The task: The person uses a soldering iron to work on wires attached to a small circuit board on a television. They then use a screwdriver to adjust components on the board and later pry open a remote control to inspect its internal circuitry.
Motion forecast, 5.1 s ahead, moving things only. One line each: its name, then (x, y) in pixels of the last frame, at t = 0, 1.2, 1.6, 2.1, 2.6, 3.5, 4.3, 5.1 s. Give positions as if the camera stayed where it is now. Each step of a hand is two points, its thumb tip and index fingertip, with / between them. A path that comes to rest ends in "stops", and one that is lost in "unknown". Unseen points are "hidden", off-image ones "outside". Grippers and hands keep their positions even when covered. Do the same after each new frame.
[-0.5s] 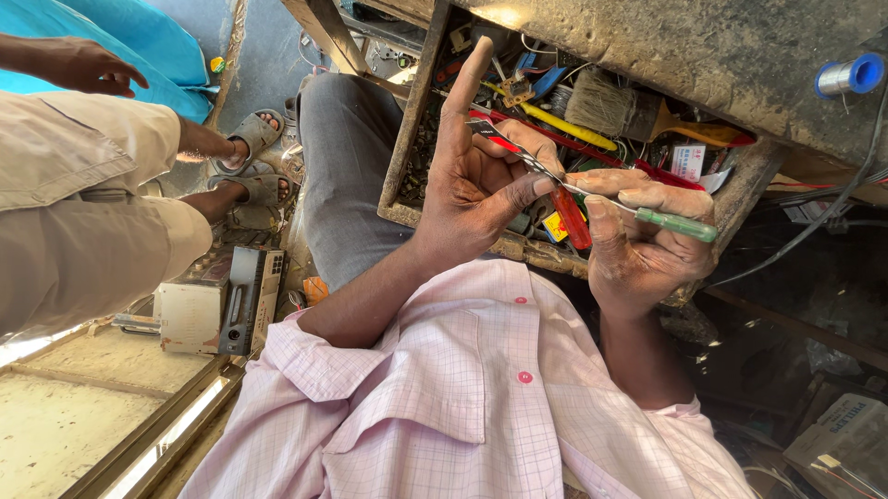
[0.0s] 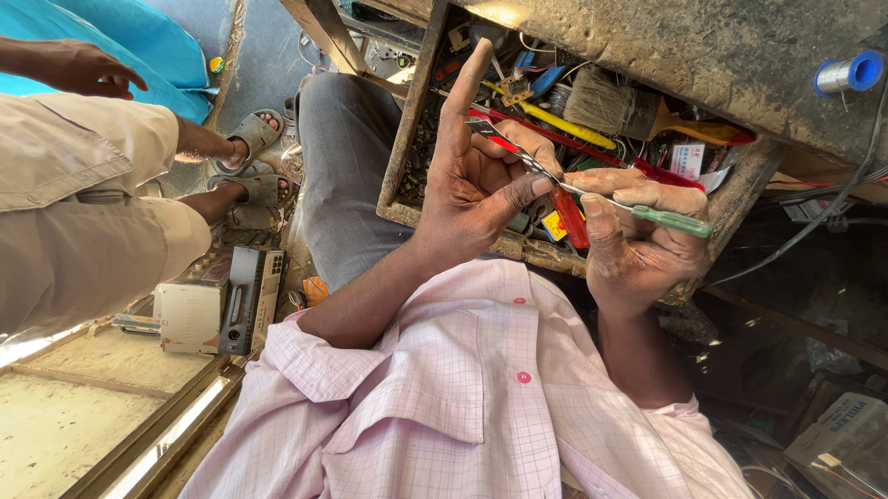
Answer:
green-handled screwdriver: (644, 212) (642, 207) (642, 208) (643, 207) (641, 207) (639, 206) (635, 210) (740, 104)
left hand: (545, 181)/(472, 60) (547, 180)/(477, 62) (546, 180)/(478, 62) (548, 180)/(482, 64) (546, 181)/(484, 67) (549, 182)/(489, 65) (547, 181)/(491, 70) (540, 174)/(505, 72)
right hand: (591, 195)/(630, 191) (591, 192)/(631, 190) (593, 191)/(630, 190) (594, 190)/(634, 190) (592, 191)/(632, 191) (591, 191)/(630, 190) (588, 191)/(625, 190) (739, 115)/(740, 104)

